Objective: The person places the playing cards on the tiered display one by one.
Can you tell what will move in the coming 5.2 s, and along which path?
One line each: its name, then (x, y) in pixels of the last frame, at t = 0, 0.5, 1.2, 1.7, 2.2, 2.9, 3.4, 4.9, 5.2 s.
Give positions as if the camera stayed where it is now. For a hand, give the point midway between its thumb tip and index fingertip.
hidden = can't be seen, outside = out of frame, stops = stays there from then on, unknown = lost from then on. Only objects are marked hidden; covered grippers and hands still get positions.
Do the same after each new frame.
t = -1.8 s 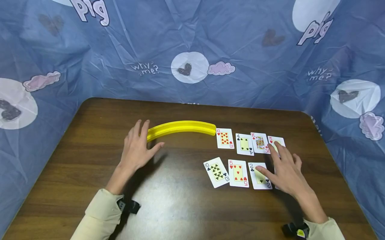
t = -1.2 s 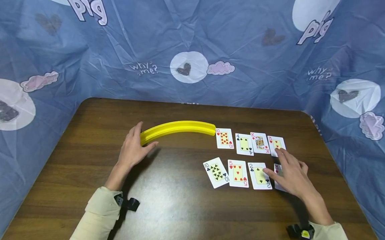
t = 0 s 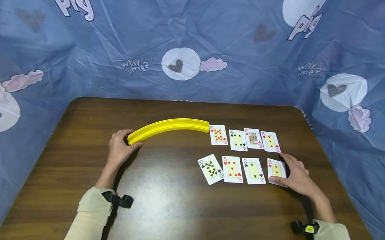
three of hearts playing card: (270, 141) (270, 141) (270, 141) (270, 141) (270, 141) (269, 141) (270, 141) (279, 139) (272, 131)
right hand: (269, 163) (270, 166) (271, 160) (269, 144) (265, 140) (263, 139) (263, 139) (279, 132) (273, 126)

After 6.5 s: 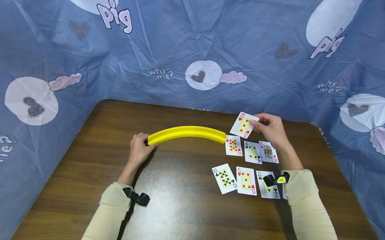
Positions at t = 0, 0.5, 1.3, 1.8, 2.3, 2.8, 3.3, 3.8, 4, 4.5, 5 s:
three of hearts playing card: (244, 125) (229, 121) (203, 117) (189, 118) (174, 120) (166, 121) (162, 124) (161, 125) stops
right hand: (246, 121) (231, 116) (206, 111) (191, 112) (178, 115) (170, 115) (164, 117) (164, 119) (163, 120) (163, 122) (172, 121)

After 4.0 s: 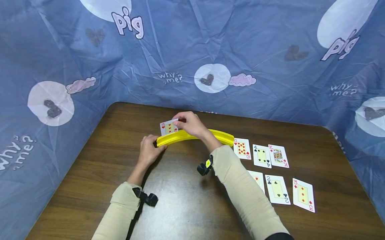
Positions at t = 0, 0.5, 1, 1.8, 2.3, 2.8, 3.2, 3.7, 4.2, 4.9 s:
right hand: (172, 122) (171, 124) (180, 123) (204, 124) (219, 127) (239, 134) (250, 139) (270, 148) (284, 159) (296, 174)

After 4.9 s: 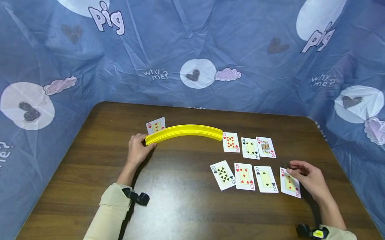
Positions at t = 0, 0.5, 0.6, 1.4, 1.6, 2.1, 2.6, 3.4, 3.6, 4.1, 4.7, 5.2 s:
right hand: (282, 164) (283, 171) (283, 172) (282, 176) (282, 176) (283, 175) (282, 175) (282, 175) (282, 175) (282, 174) (284, 175) (291, 170)

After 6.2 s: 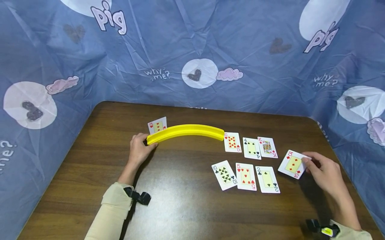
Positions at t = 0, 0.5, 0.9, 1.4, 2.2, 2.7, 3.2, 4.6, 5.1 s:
three of diamonds playing card: (294, 164) (283, 153) (269, 144) (251, 138) (222, 131) (210, 128) (196, 126) (168, 128) (162, 131)
right hand: (296, 155) (285, 144) (270, 137) (253, 130) (223, 123) (212, 120) (198, 118) (171, 121) (164, 124)

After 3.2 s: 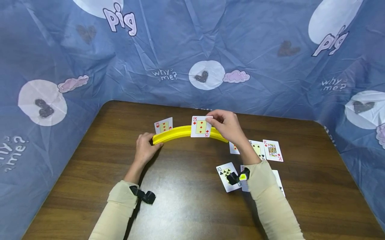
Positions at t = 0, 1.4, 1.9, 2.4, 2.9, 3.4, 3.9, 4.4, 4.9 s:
three of diamonds playing card: (202, 127) (174, 129) (168, 131) (166, 133) stops
right hand: (204, 119) (177, 121) (170, 124) (168, 126) (167, 128) (167, 128) (167, 126) (173, 123) (188, 123)

